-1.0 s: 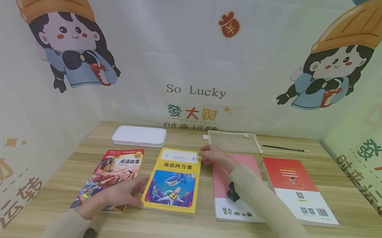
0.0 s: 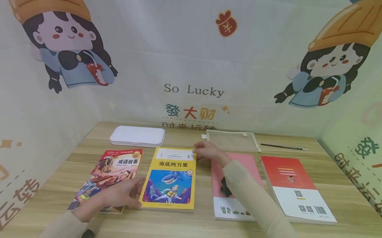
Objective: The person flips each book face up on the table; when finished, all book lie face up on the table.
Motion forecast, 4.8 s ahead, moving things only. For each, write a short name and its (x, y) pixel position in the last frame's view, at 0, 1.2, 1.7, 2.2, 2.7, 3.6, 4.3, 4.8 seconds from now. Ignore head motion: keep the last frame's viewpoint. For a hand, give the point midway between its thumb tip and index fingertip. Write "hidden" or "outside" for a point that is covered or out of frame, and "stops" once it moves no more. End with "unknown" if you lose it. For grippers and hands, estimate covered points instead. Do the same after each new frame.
pink book with white band: (236, 184) (236, 184) (236, 184) (236, 184) (236, 184) (238, 184) (239, 180) (239, 173)
left hand: (145, 186) (165, 174) (185, 182) (198, 181) (207, 188) (210, 195) (209, 194) (209, 190)
right hand: (189, 147) (214, 141) (231, 144) (243, 148) (243, 150) (241, 149) (242, 144) (244, 137)

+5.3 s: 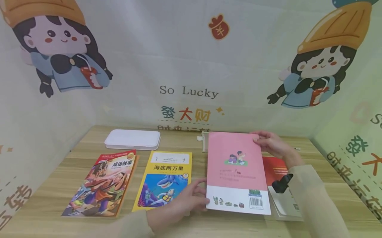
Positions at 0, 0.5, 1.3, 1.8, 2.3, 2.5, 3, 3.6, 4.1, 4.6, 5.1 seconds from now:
pink book with white band: (236, 172) (235, 171) (236, 163) (236, 164) (234, 162) (233, 161) (231, 158) (229, 156) (229, 155) (226, 157) (224, 158)
left hand: (204, 184) (201, 179) (203, 179) (207, 183) (205, 183) (206, 182) (206, 182) (203, 182) (202, 181) (198, 175) (193, 168)
right hand: (242, 136) (242, 136) (244, 123) (242, 121) (242, 121) (242, 120) (241, 120) (242, 119) (244, 119) (242, 122) (242, 127)

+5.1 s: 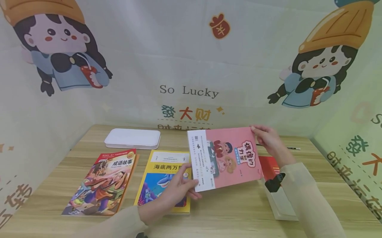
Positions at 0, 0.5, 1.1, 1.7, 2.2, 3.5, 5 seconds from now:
pink book with white band: (224, 157) (222, 154) (225, 169) (227, 175) (229, 181) (227, 188) (227, 188)
left hand: (193, 168) (191, 164) (186, 163) (184, 165) (190, 178) (194, 193) (196, 197)
right hand: (242, 127) (240, 143) (240, 149) (238, 149) (236, 149) (223, 154) (235, 152)

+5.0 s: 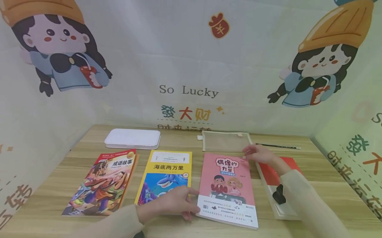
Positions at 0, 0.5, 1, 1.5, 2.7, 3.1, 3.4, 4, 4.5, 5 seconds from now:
left hand: (196, 197) (197, 195) (196, 197) (196, 196) (196, 196) (200, 188) (206, 186) (218, 182) (237, 186) (253, 189)
right hand: (235, 152) (239, 156) (238, 157) (236, 155) (234, 153) (246, 148) (255, 149) (274, 152) (280, 156) (280, 157)

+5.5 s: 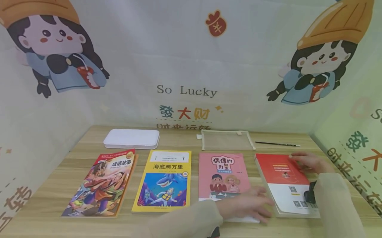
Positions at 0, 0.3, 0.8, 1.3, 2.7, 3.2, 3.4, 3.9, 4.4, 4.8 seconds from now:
thick red and white book: (288, 183) (288, 183) (287, 183) (289, 183) (288, 172) (291, 169) (292, 167) (296, 162) (298, 164) (293, 163)
left hand: (261, 191) (266, 197) (269, 201) (267, 200) (257, 183) (256, 180) (258, 181) (263, 182) (266, 185) (265, 187)
right hand: (279, 155) (279, 154) (278, 155) (282, 153) (288, 141) (291, 135) (291, 133) (291, 125) (288, 122) (287, 123)

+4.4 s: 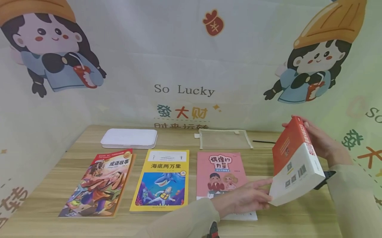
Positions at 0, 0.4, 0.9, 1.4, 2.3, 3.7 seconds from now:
thick red and white book: (294, 162) (290, 161) (286, 159) (281, 162) (281, 165) (284, 180)
left hand: (264, 184) (262, 186) (266, 187) (266, 185) (258, 182) (268, 199)
right hand: (285, 121) (284, 122) (282, 123) (281, 124) (282, 133) (276, 151)

